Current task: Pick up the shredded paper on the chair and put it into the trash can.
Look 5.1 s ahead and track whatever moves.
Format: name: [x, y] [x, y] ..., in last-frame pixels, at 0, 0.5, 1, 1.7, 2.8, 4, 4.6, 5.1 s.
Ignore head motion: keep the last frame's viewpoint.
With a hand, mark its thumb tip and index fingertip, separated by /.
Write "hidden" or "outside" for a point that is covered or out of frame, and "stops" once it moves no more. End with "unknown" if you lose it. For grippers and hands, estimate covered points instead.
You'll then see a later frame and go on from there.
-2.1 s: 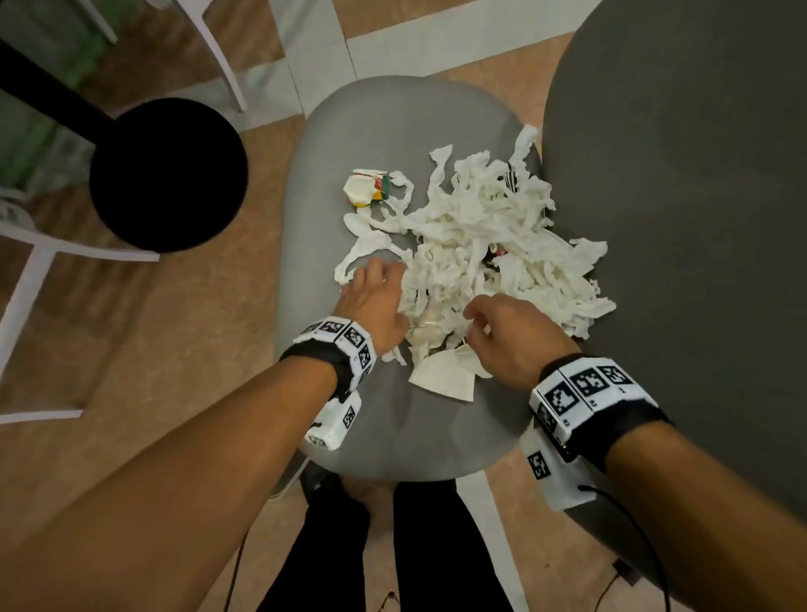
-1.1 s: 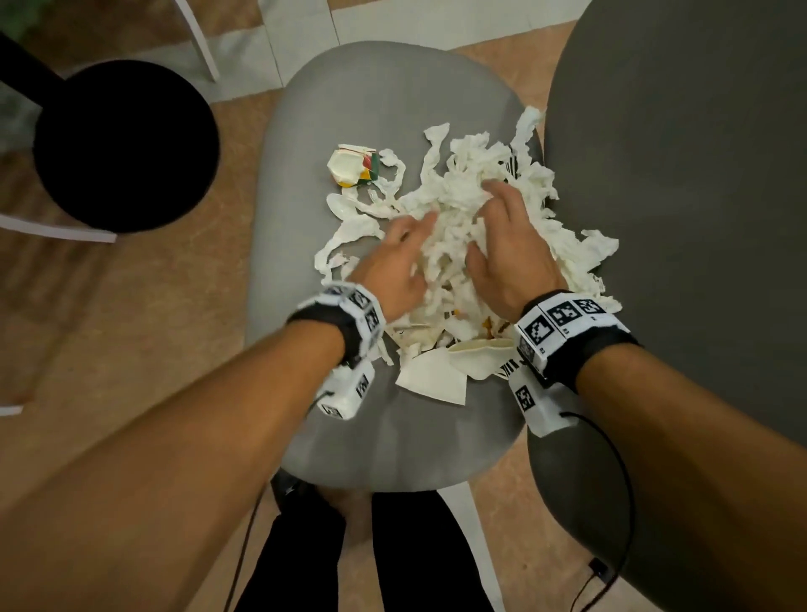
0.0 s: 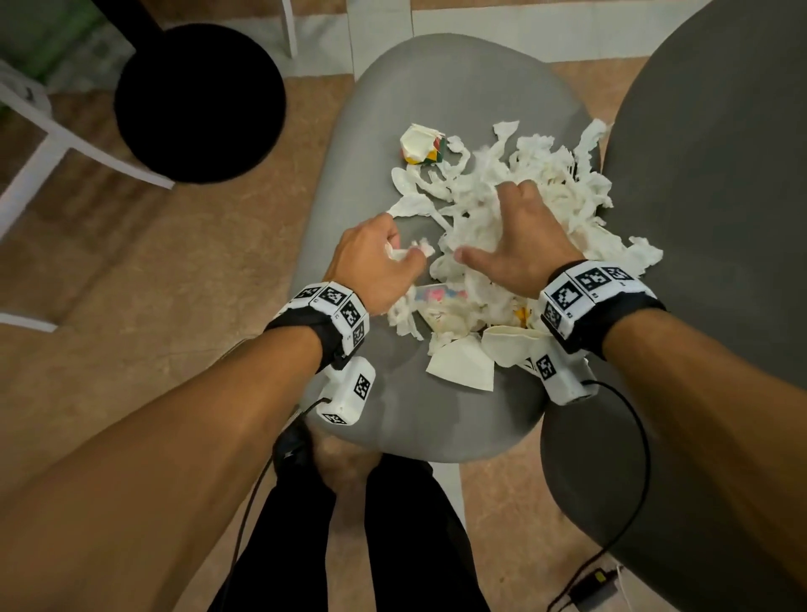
bunch of shredded white paper: [407, 268] [348, 242] [301, 274] [221, 387] hidden hidden hidden hidden
bunch of shredded white paper: hidden hidden hidden hidden [478, 259] [498, 259] [502, 270] [354, 279]
left hand: [412, 249]/[397, 256] [370, 243]/[364, 274] [310, 252]/[301, 304] [215, 404]/[220, 383] [465, 290]/[473, 254] [470, 265]/[460, 265] [469, 265]/[459, 289] [319, 269]/[310, 298]
right hand: [464, 241]/[492, 206] [436, 207]/[461, 235] [372, 237]/[384, 267] [224, 407]/[243, 370] [503, 249]/[493, 244] [538, 210]/[543, 238] [531, 264]/[522, 248] [394, 232]/[423, 284]

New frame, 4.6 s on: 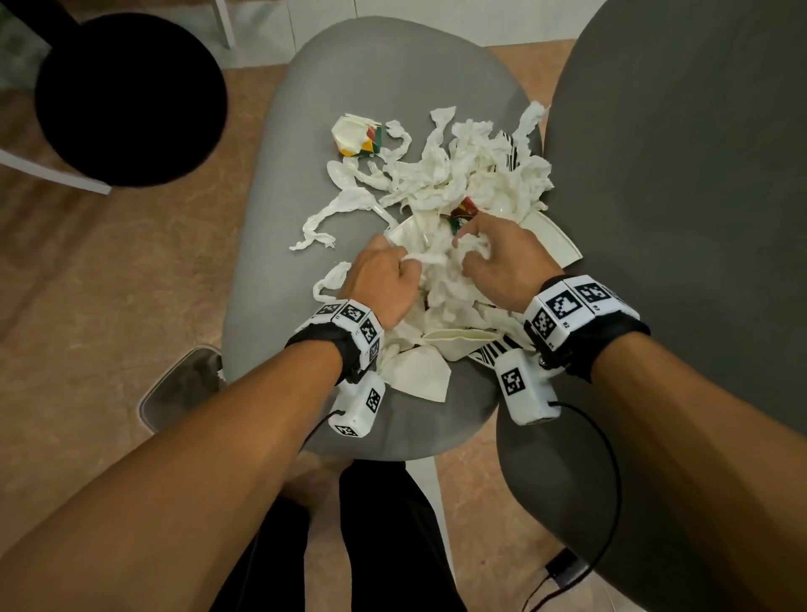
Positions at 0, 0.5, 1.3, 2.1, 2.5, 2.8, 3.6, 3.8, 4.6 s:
bunch of shredded white paper: [440, 262] [282, 282] [177, 406] hidden hidden hidden hidden hidden hidden
bunch of shredded white paper: hidden hidden hidden hidden [434, 290] [450, 268] [407, 266] [363, 272] [136, 419]
left hand: [408, 259]/[399, 284] [245, 274]/[238, 305] [170, 429]/[183, 404] [341, 297]/[346, 283] [419, 327]/[424, 315] [419, 278]/[425, 263] [357, 268]/[357, 258] [346, 258]/[329, 287] [136, 421]/[133, 403]
right hand: [468, 254]/[459, 238] [319, 230]/[354, 283] [167, 423]/[186, 394] [385, 273]/[368, 270] [452, 305]/[454, 253] [479, 266]/[470, 249] [464, 231]/[448, 228] [409, 220]/[422, 260] [147, 398]/[147, 390]

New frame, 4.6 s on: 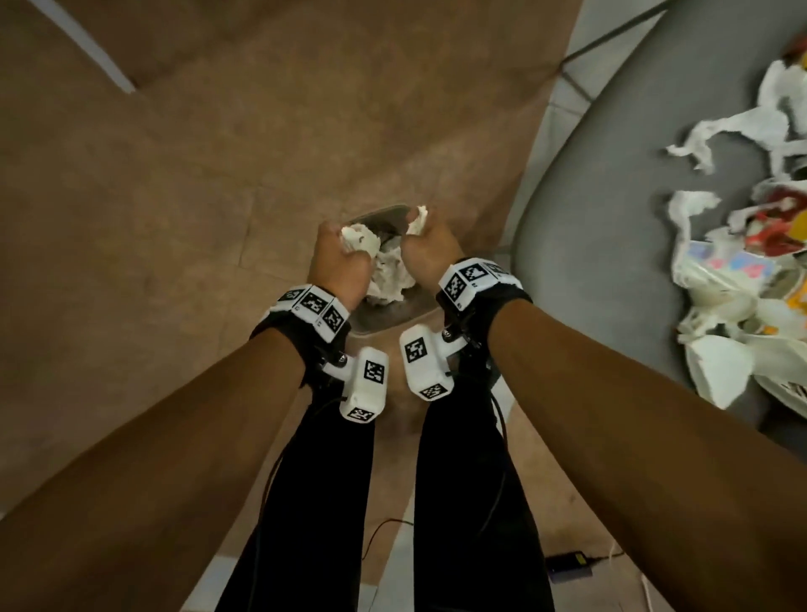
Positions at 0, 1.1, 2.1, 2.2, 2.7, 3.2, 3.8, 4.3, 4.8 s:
orange paper cup piece: outside outside [804, 289] outside outside [463, 230] [382, 273] stops
red, green and yellow cup scrap: [778, 225] [778, 225] [718, 205] [718, 207] [671, 178] [378, 229] hidden hidden hidden
bunch of shredded white paper: [385, 256] [524, 268] hidden hidden hidden hidden hidden hidden hidden
left hand: [363, 256]/[361, 233] [738, 282]/[752, 267] [778, 224]/[794, 175] [780, 223]/[789, 175] [739, 191]/[737, 137] [412, 233]/[381, 196] [371, 273]/[363, 249] [644, 226]/[650, 215] [798, 247]/outside
right hand: [397, 238]/[395, 228] outside/[793, 233] [798, 310]/[804, 268] [805, 290]/outside outside [483, 220]/[492, 206] [428, 267]/[425, 259] [734, 223]/[711, 214] outside

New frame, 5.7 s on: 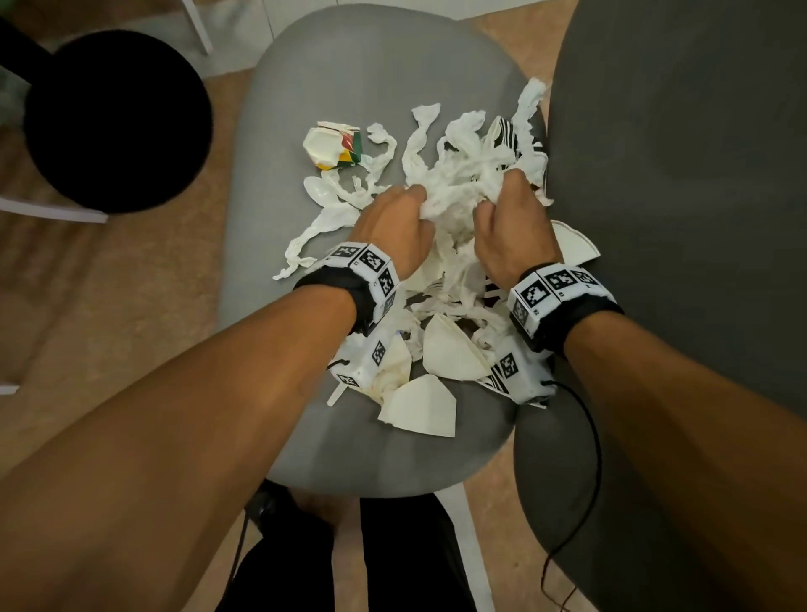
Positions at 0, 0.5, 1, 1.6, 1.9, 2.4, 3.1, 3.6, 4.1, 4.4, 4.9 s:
bunch of shredded white paper: [456, 202] [383, 238] [299, 323] [145, 446] [153, 447] [168, 451] hidden hidden hidden hidden hidden
bunch of paper shreds with plastic fork: hidden hidden hidden hidden hidden hidden hidden [440, 250] [417, 251] [338, 278] [168, 371]
left hand: [416, 217]/[413, 220] [334, 246]/[344, 220] [257, 305]/[244, 328] [111, 411]/[132, 447] [145, 471]/[153, 461] [157, 457]/[165, 439] [325, 347]/[326, 292] [328, 300]/[329, 310] [324, 305]/[302, 333] [281, 316]/[292, 314] [192, 381]/[201, 378]
right hand: [490, 201]/[498, 194] [399, 236]/[425, 230] [309, 247]/[347, 286] [86, 398]/[131, 428] [142, 465]/[160, 436] [167, 448]/[174, 439] [371, 301]/[359, 294] [426, 275]/[424, 249] [406, 247]/[429, 248] [327, 269]/[355, 264] [182, 373]/[204, 358]

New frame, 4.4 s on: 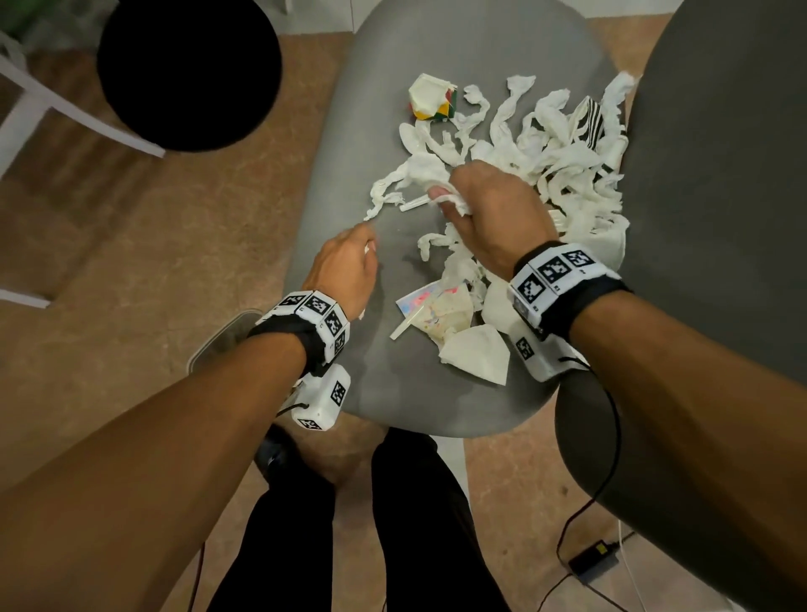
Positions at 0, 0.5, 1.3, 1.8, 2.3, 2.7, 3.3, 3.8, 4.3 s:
white paper cup piece: [476, 213] [476, 213] [476, 213] [476, 213] [474, 217] [473, 220] [463, 194] [232, 286] [223, 383]
white plastic spoon: [416, 202] [416, 202] [416, 202] [416, 202] [416, 202] [410, 201] [400, 199] [215, 300] hidden
bunch of paper shreds with plastic fork: [450, 199] [272, 265] [203, 342] [209, 380] hidden hidden hidden hidden hidden
left hand: [368, 242]/[374, 244] [272, 291]/[278, 292] [203, 362]/[215, 353] [197, 336]/[204, 333] [392, 218]/[402, 200] [428, 216]/[439, 208] [374, 227]/[381, 210] [203, 328]/[209, 317] [198, 388]/[205, 376]
right hand: [438, 192]/[456, 196] [280, 272]/[298, 264] [191, 354]/[198, 350] [206, 344]/[207, 347] [446, 218]/[432, 218] [496, 229]/[498, 215] [458, 194]/[467, 192] [217, 289]/[230, 266] [228, 361]/[235, 353]

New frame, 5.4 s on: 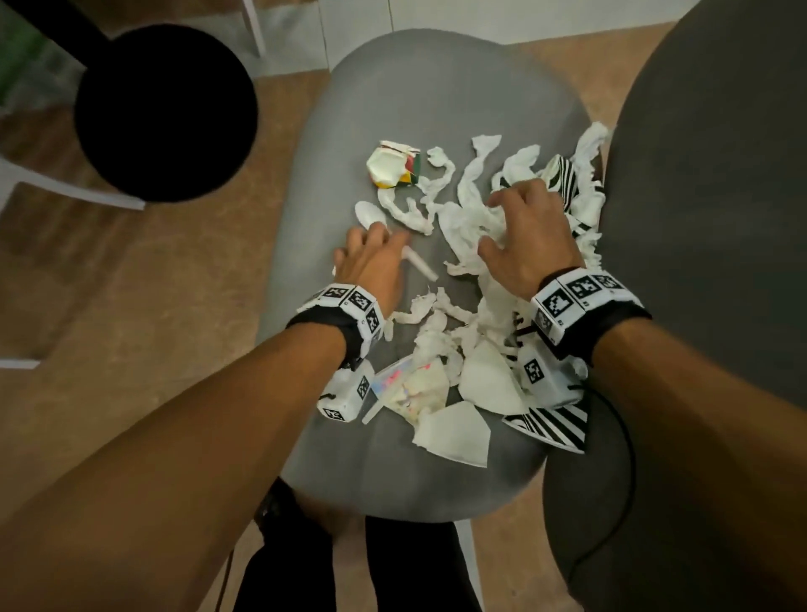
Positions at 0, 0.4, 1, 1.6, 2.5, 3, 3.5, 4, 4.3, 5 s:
crushed multicolored paper cup: [393, 165] [393, 165] [393, 165] [393, 165] [393, 165] [393, 165] [393, 165] [393, 165] [384, 168] [181, 370]
white plastic spoon: [393, 238] [393, 238] [393, 238] [393, 238] [393, 238] [393, 238] [393, 238] [350, 265] [315, 279] [148, 392]
bunch of shredded white paper: [482, 221] [462, 242] [404, 294] [292, 339] [194, 449] [156, 494] hidden hidden hidden hidden
white paper scraps: hidden hidden hidden hidden [328, 310] [328, 310] [328, 310] [355, 319] [346, 340] [201, 429]
left hand: [391, 270]/[408, 244] [364, 297]/[388, 289] [388, 331]/[388, 342] [267, 342]/[266, 375] [180, 464]/[197, 437] [166, 429]/[174, 420] [370, 340]/[402, 291] [367, 314]/[383, 303] [333, 338]/[352, 328] [180, 432]/[198, 417]
right hand: [484, 238]/[494, 204] [482, 244]/[474, 229] [401, 229]/[433, 264] [292, 287]/[327, 332] [189, 457]/[201, 419] [151, 439]/[143, 440] [421, 320]/[410, 318] [439, 235]/[433, 221] [389, 196]/[390, 151] [178, 377]/[181, 366]

